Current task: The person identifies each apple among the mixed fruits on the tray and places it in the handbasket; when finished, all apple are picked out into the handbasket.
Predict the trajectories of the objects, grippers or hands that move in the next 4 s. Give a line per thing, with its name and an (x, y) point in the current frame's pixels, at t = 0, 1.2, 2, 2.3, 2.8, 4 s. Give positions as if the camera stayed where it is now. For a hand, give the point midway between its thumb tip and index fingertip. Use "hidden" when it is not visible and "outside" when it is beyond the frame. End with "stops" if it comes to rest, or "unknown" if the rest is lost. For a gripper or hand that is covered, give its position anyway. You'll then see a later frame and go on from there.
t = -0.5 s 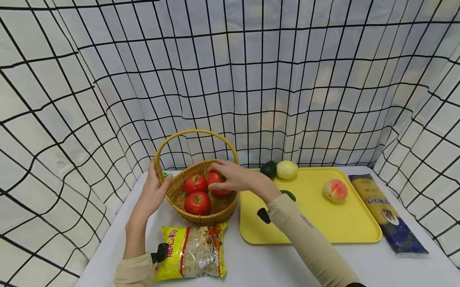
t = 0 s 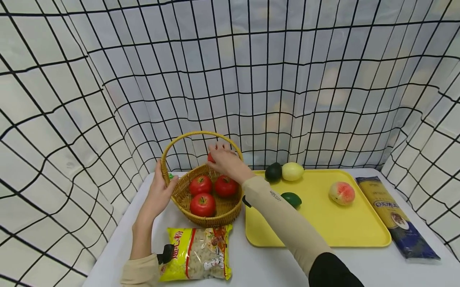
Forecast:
red apple: (216, 158) (221, 179) (222, 181) stops
red apple: (226, 187) (227, 197) stops
right hand: (200, 158) (205, 174) (206, 179) (206, 180) (206, 180) (218, 184)

